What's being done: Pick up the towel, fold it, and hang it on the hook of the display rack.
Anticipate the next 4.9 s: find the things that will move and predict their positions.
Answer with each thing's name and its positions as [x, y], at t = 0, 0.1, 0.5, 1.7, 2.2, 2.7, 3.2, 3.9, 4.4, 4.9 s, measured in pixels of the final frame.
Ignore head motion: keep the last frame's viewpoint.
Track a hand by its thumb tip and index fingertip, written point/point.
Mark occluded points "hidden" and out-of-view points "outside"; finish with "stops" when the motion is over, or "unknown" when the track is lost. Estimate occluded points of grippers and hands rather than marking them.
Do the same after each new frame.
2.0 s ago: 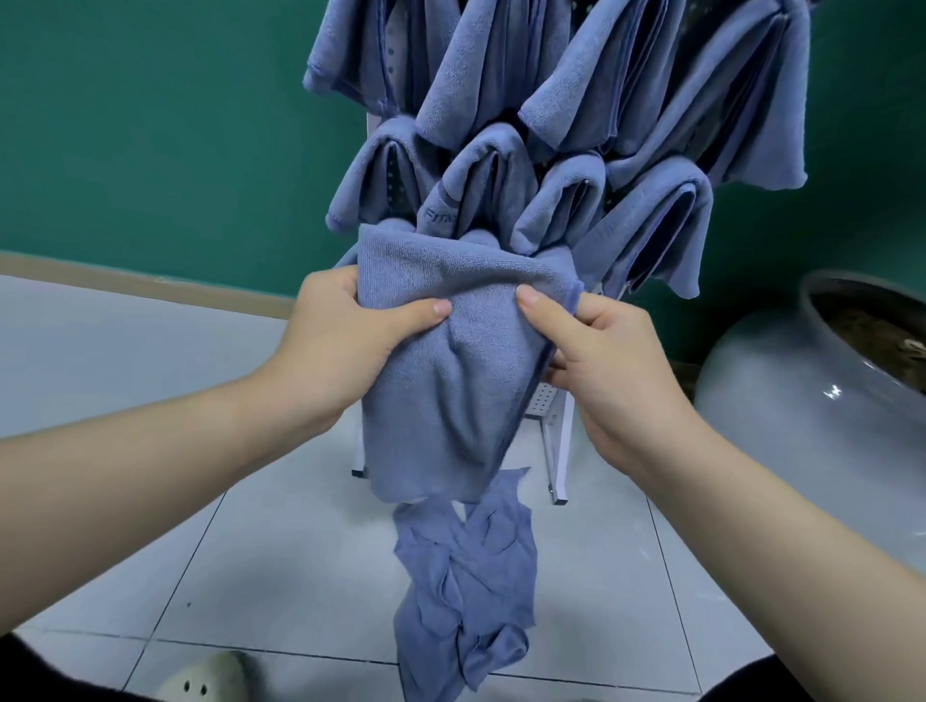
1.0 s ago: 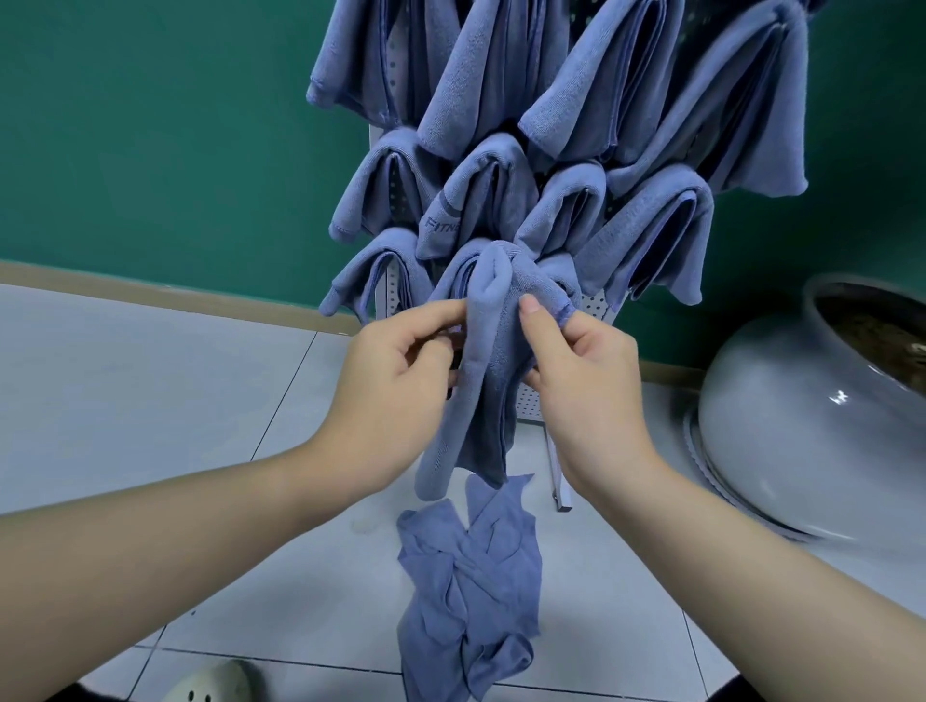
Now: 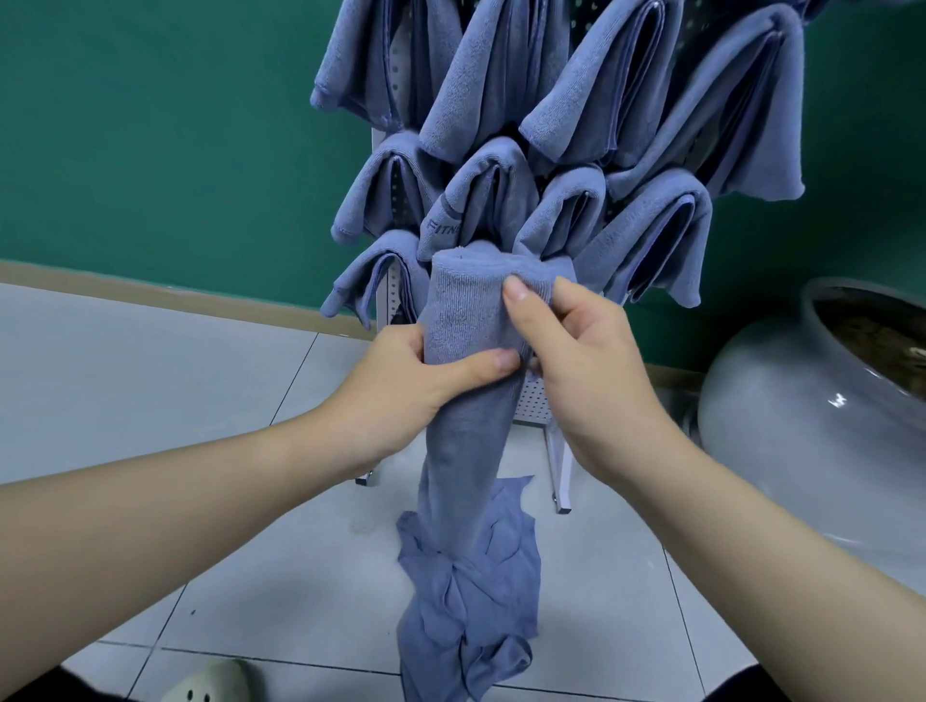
blue towel: [475, 391] [486, 373] [531, 307] [571, 324] [494, 372] [440, 359] [444, 379] [595, 359] [671, 357] [679, 292]
left hand: [508, 356]/[511, 343] [515, 369]/[512, 350] [520, 418]/[507, 403] [547, 408]/[541, 363] [510, 397]/[522, 367] [456, 328]/[502, 314] [464, 336]/[494, 339] [568, 380]/[539, 325] [653, 356]/[642, 334] [631, 302]/[647, 312]
right hand: [512, 296]/[489, 309] [522, 265]/[486, 268] [623, 155]/[554, 161] [661, 219]/[601, 217] [579, 327]/[573, 325] [478, 376]/[494, 253] [507, 351]/[491, 269] [638, 331]/[648, 353] [669, 346]/[673, 338] [695, 303]/[680, 293]

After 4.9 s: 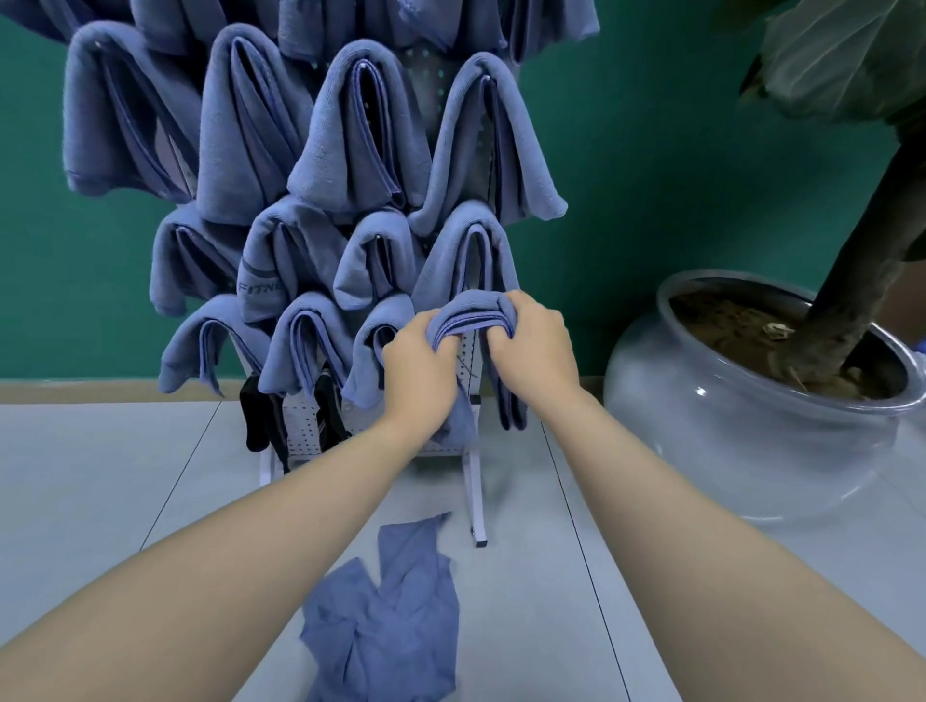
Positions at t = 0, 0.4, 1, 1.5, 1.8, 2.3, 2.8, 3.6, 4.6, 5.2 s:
blue towel: [472, 318] [470, 308] [463, 329] [464, 329] [452, 336] stops
blue towel with yoga fitness logo: [388, 605] [388, 605] [388, 605] [388, 605] [388, 605] [388, 605] [376, 607] [309, 458] [150, 522] [270, 547]
left hand: [441, 333]/[453, 341] [441, 320]/[457, 304] [440, 346]/[447, 308] [458, 377]/[450, 375] [432, 434]/[428, 432] [309, 559]/[306, 522] [326, 664]/[330, 643] [270, 393]/[252, 424] [136, 368]/[176, 358] [208, 449]/[253, 441]
right hand: [501, 324]/[491, 316] [502, 314]/[486, 303] [489, 341]/[474, 319] [491, 357]/[487, 353] [484, 385]/[499, 384] [394, 560]/[399, 560] [359, 641]/[379, 622] [296, 442]/[307, 466] [94, 318]/[180, 389] [259, 424]/[281, 432]

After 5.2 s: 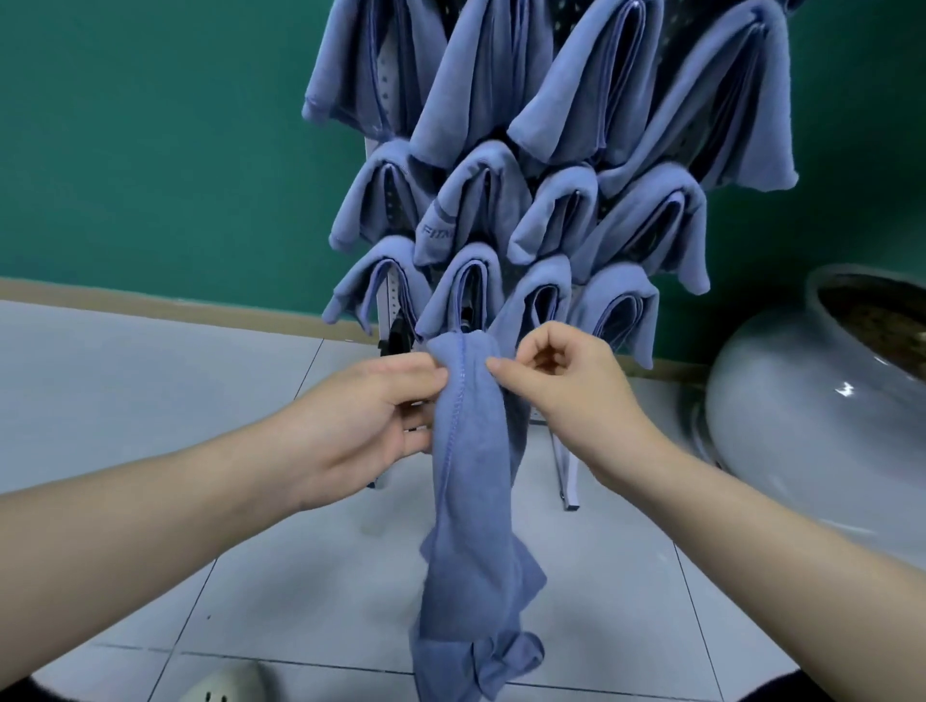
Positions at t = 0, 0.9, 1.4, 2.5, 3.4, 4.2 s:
blue towel with yoga fitness logo: [472, 478] [470, 463] [477, 433] [461, 387] [459, 365] [457, 390]
left hand: [444, 380]/[475, 379] [473, 394]/[479, 421] [413, 333]/[442, 360] [327, 271]/[342, 289] [333, 268]/[352, 279] [328, 303]/[337, 306]
right hand: [490, 364]/[515, 374] [502, 364]/[493, 385] [540, 341]/[539, 367] [609, 335]/[614, 344] [629, 286]/[615, 296] [599, 326]/[585, 327]

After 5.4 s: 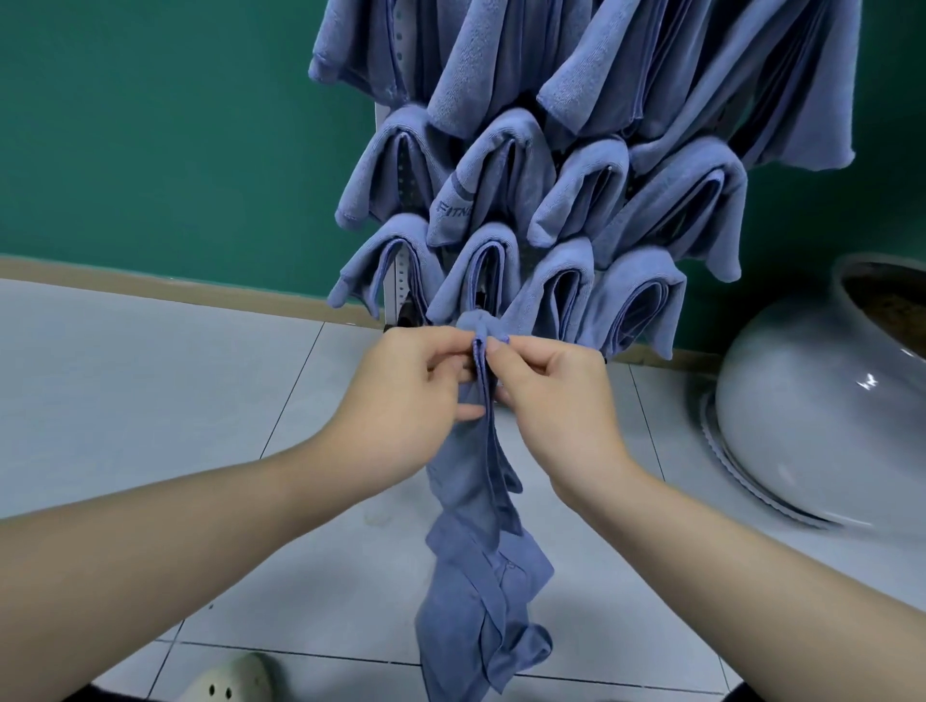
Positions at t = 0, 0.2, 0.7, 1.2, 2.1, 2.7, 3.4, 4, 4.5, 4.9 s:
blue towel with yoga fitness logo: [475, 434] [469, 422] [477, 436] [514, 388] [514, 411] [462, 408] [508, 334] [478, 391] [520, 356] [544, 335]
left hand: [452, 362]/[501, 354] [464, 340]/[467, 342] [465, 431]/[450, 411] [450, 313]/[448, 334] [480, 368]/[481, 330] [466, 328]/[454, 308] [474, 349]/[524, 303] [513, 303]/[495, 299] [544, 355]/[541, 343] [549, 433]/[531, 417]
right hand: [491, 344]/[467, 365] [483, 330]/[460, 359] [504, 330]/[500, 371] [615, 269]/[599, 319] [545, 266]/[565, 342] [502, 311]/[538, 380] [541, 275]/[548, 349] [511, 277]/[492, 294] [501, 274]/[482, 259] [558, 210]/[520, 209]

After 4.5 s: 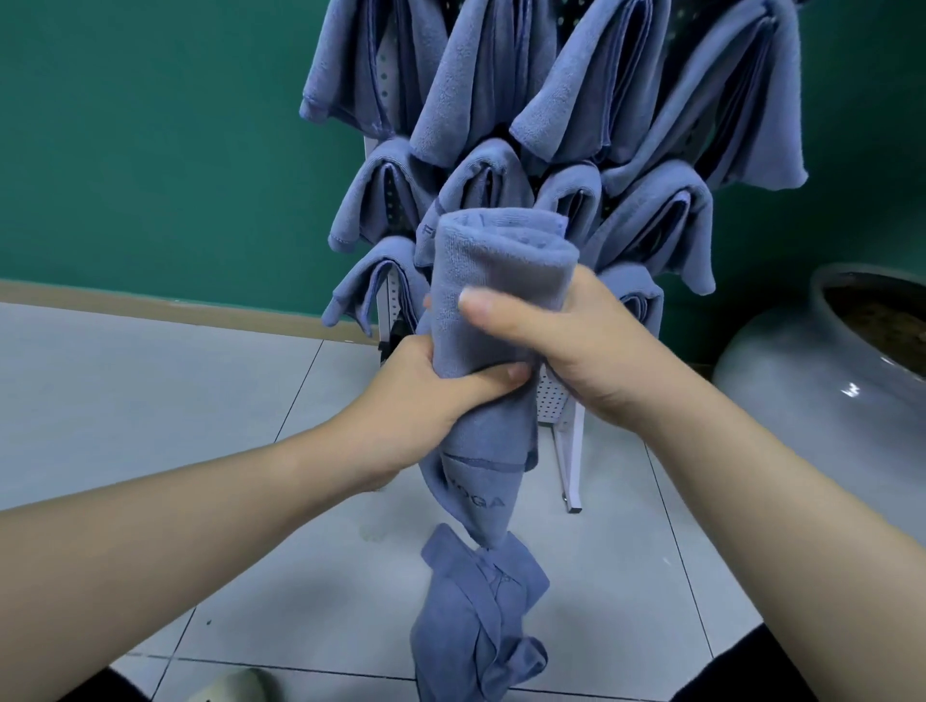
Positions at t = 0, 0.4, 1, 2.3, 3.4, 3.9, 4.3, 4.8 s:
blue towel with yoga fitness logo: [492, 369] [509, 349] [568, 309] [481, 431] [466, 444] [526, 435] [538, 406] [558, 357]
left hand: [516, 367]/[514, 356] [522, 441]/[511, 427] [504, 512]/[503, 476] [469, 485]/[476, 475] [488, 417]/[516, 400] [547, 483]/[550, 414] [533, 416]/[540, 393] [560, 344]/[556, 344]
right hand: [467, 295]/[452, 280] [518, 236]/[485, 235] [602, 188]/[558, 198] [561, 328]/[535, 356] [520, 435]/[517, 338] [565, 418]/[544, 402] [570, 410]/[557, 394] [594, 355]/[574, 335]

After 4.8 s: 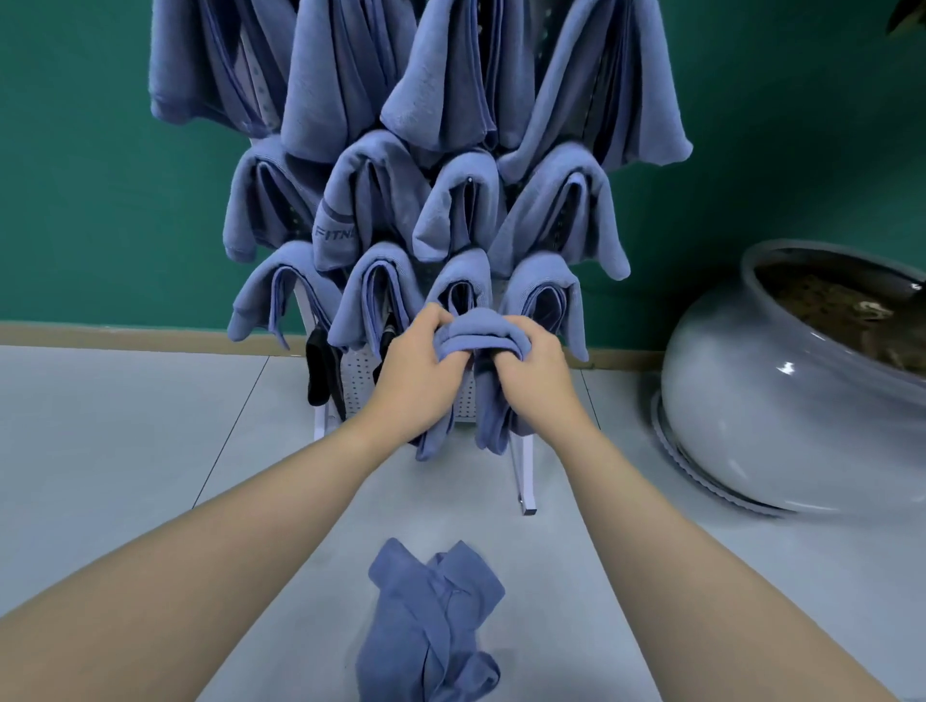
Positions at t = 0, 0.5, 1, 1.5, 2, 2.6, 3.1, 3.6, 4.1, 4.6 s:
blue towel with yoga fitness logo: [477, 355] [463, 328] [463, 331] [466, 347] [466, 352] [472, 341] [470, 358] [470, 370] stops
blue towel: [430, 625] [430, 625] [430, 625] [430, 625] [430, 625] [430, 625] [430, 625] [430, 625] [425, 660] [410, 530]
left hand: [463, 341]/[459, 341] [447, 317]/[443, 320] [436, 331]/[437, 340] [434, 359]/[447, 361] [455, 354]/[462, 341] [457, 336]/[460, 347] [450, 377]/[463, 360] [402, 500]/[417, 469] [414, 613]/[418, 601] [357, 521]/[350, 517]
right hand: [506, 350]/[484, 330] [494, 335]/[471, 316] [492, 340]/[481, 318] [492, 364]/[481, 326] [487, 360]/[472, 352] [490, 348]/[477, 349] [483, 372]/[481, 340] [473, 507]/[492, 492] [472, 605]/[475, 601] [437, 485]/[447, 484]

